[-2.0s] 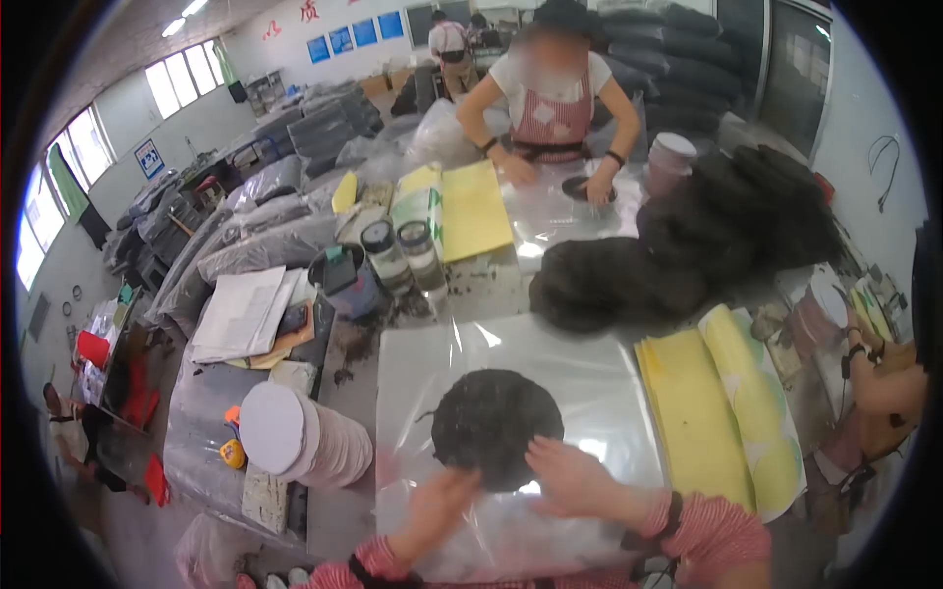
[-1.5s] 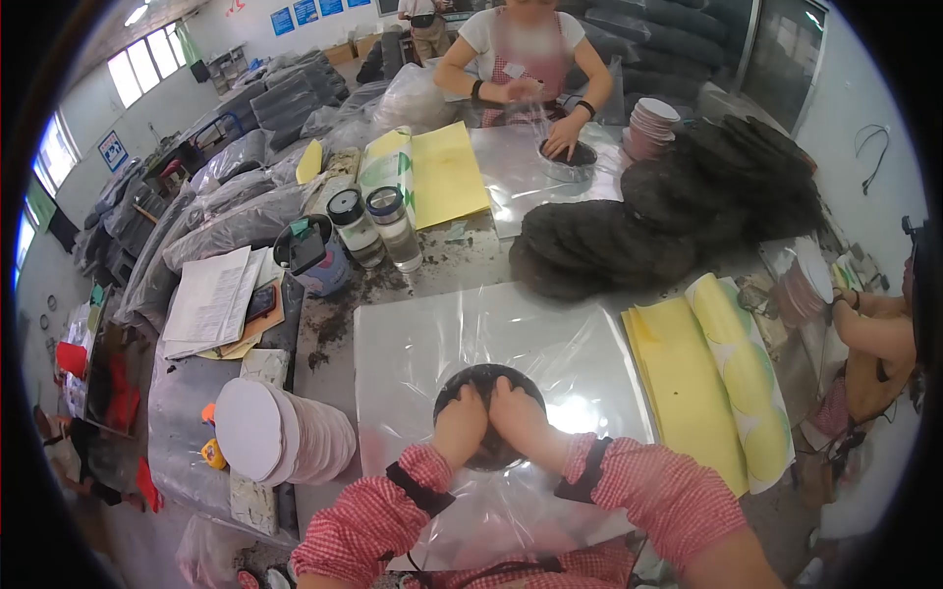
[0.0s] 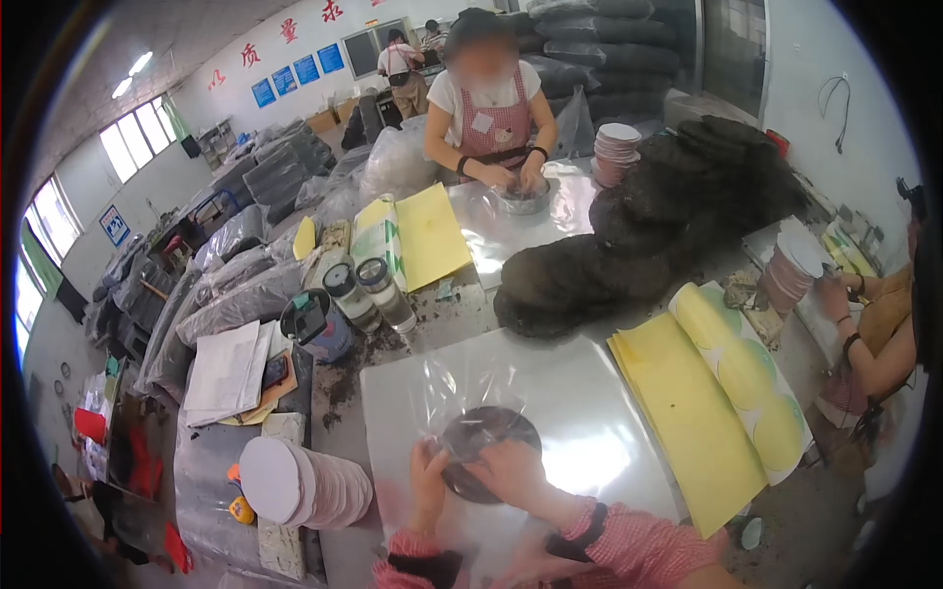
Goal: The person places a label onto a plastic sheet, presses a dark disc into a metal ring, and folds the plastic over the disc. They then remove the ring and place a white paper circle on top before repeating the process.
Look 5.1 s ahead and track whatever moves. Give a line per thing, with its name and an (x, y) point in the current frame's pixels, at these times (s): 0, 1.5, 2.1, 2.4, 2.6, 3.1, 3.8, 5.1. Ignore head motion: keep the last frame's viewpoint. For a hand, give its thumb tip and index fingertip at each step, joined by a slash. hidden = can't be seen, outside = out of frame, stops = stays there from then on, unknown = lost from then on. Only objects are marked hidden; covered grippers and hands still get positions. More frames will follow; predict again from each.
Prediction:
metal ring: (491, 455) (491, 455) (491, 455) (491, 455) (491, 455) (491, 455) (542, 474) (499, 448)
clear plastic sheet: (483, 427) (493, 451) (493, 451) (493, 451) (493, 451) (493, 451) (486, 466) hidden
round green label: hidden (785, 426) (780, 428) (787, 431) (848, 469) (485, 449) (480, 466) hidden
left hand: (478, 468)/(448, 445) (492, 463)/(488, 427) (490, 465)/(492, 435) (491, 465)/(492, 436) (498, 463)/(483, 427) (525, 477)/(504, 435) (485, 496)/(473, 462) (342, 530)/(330, 510)
right hand: (475, 470)/(483, 457) (760, 464)/(770, 449) (788, 433)/(795, 421) (805, 438)/(807, 437) (854, 474)/(851, 474) (508, 490)/(516, 467) (493, 469)/(484, 428) (554, 566)/(548, 544)

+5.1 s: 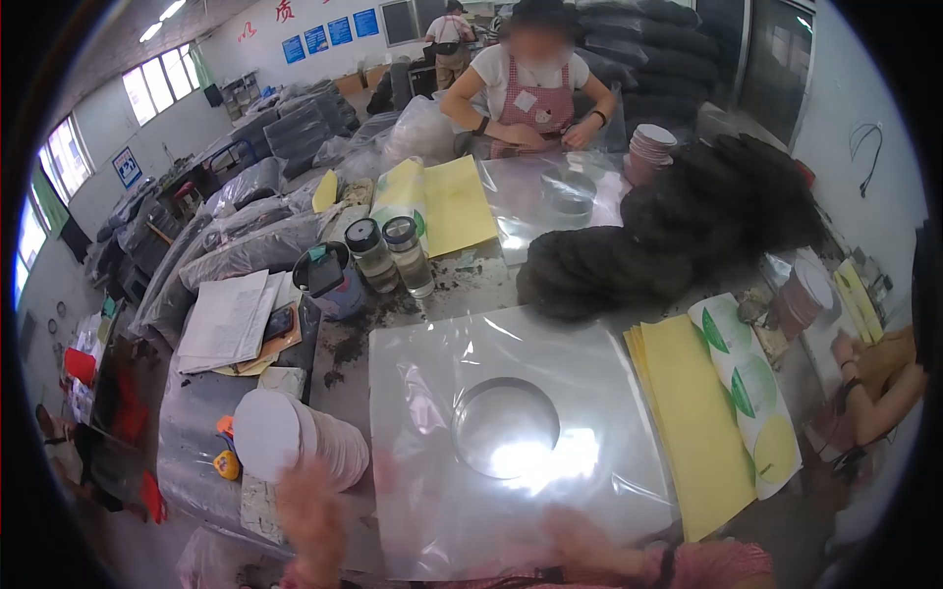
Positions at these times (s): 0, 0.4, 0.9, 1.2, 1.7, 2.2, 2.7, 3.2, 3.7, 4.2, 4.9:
dark disc: hidden (588, 278) (559, 356) (500, 428) (502, 423) stops
clear plastic sheet: (511, 439) (511, 439) (511, 439) (511, 439) (508, 442) (511, 445) (512, 408) (521, 399) (525, 420) stops
round green label: (753, 386) (753, 386) (753, 386) (753, 386) (753, 386) (753, 386) (753, 386) (753, 386) (753, 386) (753, 386) (803, 401)
white paper circle: (267, 433) (273, 429) (511, 424) hidden hidden hidden hidden hidden hidden hidden hidden
left hand: (342, 498)/(332, 474) (297, 477)/(293, 460) (496, 471)/(494, 447) (499, 460)/(475, 396) (495, 458)/(488, 416) (501, 582)/(510, 564) (518, 454)/(502, 439) (525, 431)/(513, 396) (503, 413)/(496, 394) (536, 443)/(519, 396) (541, 443)/(516, 395)
right hand: (547, 554)/(545, 530) (655, 305)/(655, 271) (600, 408)/(586, 378) (521, 463)/(523, 410) (518, 456)/(523, 431) (568, 583)/(556, 570) (554, 415)/(582, 377) (561, 400)/(567, 385) (519, 405)/(511, 391) (656, 422)/(659, 406) (824, 416)/(817, 409)

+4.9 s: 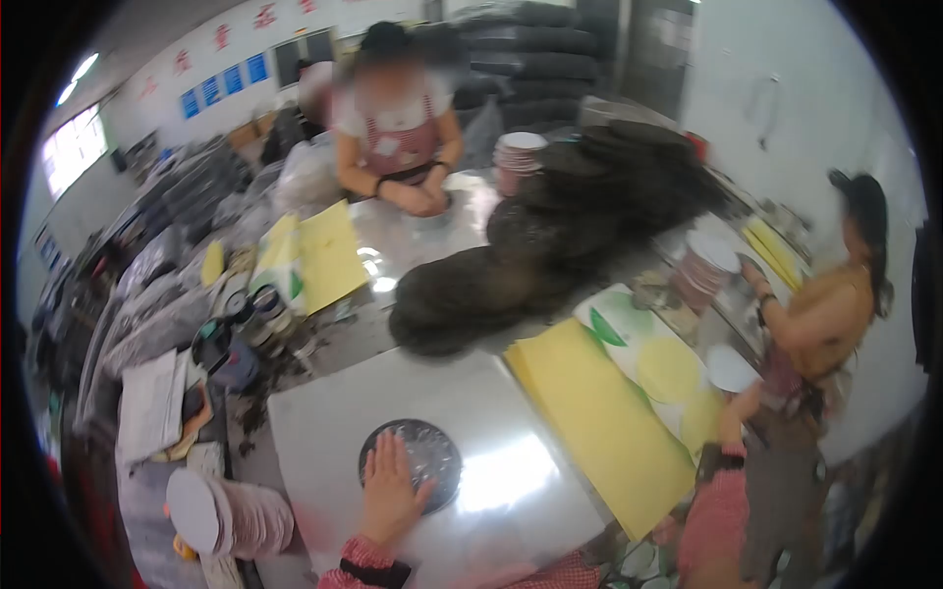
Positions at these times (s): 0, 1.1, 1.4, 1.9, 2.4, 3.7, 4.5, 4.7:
metal ring: (410, 467) (426, 474) (458, 502) (429, 511) (407, 482) hidden (401, 486) (401, 486)
dark disc: (410, 465) (415, 470) (366, 547) hidden hidden hidden hidden hidden
clear plastic sheet: (413, 462) (413, 470) (363, 549) hidden hidden hidden hidden hidden
round green label: (729, 368) (402, 467) hidden hidden hidden hidden hidden hidden
left hand: (433, 481)/(396, 439) (375, 489)/(365, 469) (409, 530)/(393, 502) outside (363, 588)/(363, 582) (386, 492)/(370, 470) (399, 503)/(385, 476) (397, 579)/(381, 563)
right hand: (757, 377)/(748, 372) (389, 505)/(370, 464) (407, 490)/(398, 462) (467, 554)/(468, 525) (433, 540)/(431, 507) (453, 472)/(456, 472) (414, 488)/(407, 464) (478, 557)/(466, 538)

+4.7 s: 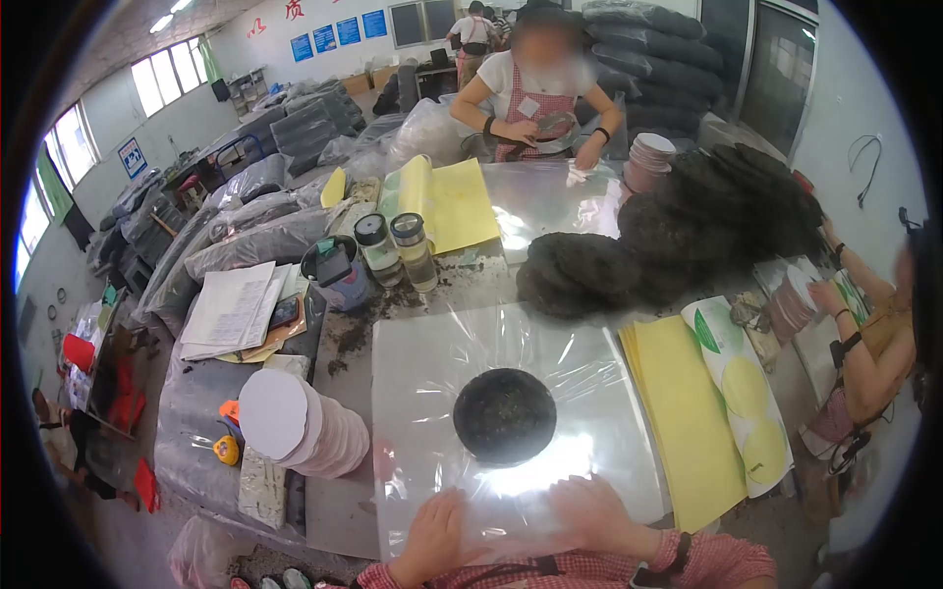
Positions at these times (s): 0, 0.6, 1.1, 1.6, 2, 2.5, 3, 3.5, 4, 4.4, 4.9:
metal ring: (504, 418) (504, 418) (504, 418) (504, 418) (504, 418) (504, 418) (504, 418) (504, 418) (504, 418) (511, 431) (577, 445)
clear plastic sheet: (508, 431) (508, 429) (505, 389) (518, 403) (509, 428) stops
round green label: (716, 325) (716, 325) (716, 325) (716, 325) (716, 325) (716, 325) (719, 324) (571, 407) (507, 427) (501, 422) (507, 431)
label backing sheet: (740, 392) (740, 392) (740, 392) (740, 392) (740, 392) (740, 392) (742, 384) (698, 395) stops
left hand: (472, 523)/(464, 503) (519, 475)/(487, 428) (512, 456)/(478, 414) (522, 430)/(508, 409) (513, 438)/(507, 419) (535, 456)/(514, 411) (534, 455)/(515, 411) (536, 454)/(527, 415) (527, 453)/(524, 423) (474, 432)/(467, 403) (531, 470)/(535, 437)
right hand: (559, 514)/(556, 491) (499, 565)/(501, 527) (513, 438)/(506, 414) (566, 350)/(543, 346) (517, 427)/(520, 426) (695, 350)/(698, 346) (697, 343)/(702, 335) (578, 448)/(586, 440) (533, 423)/(529, 389) (499, 429)/(492, 392) (508, 452)/(501, 412)

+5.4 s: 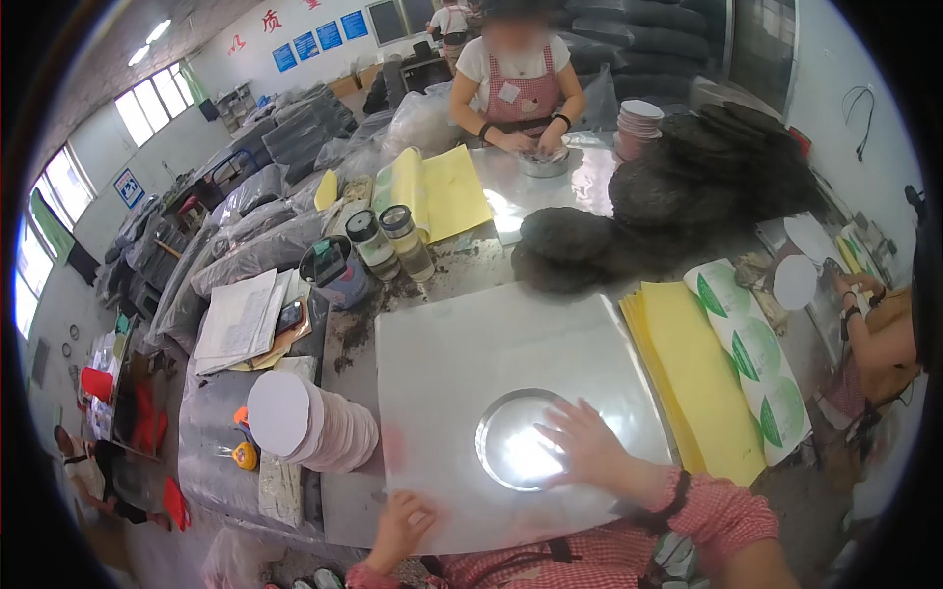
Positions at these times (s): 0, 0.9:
metal ring: (528, 439) (508, 402)
left hand: (444, 516)/(436, 509) (404, 496)/(399, 480)
right hand: (542, 474)/(538, 430) (543, 481)/(547, 457)

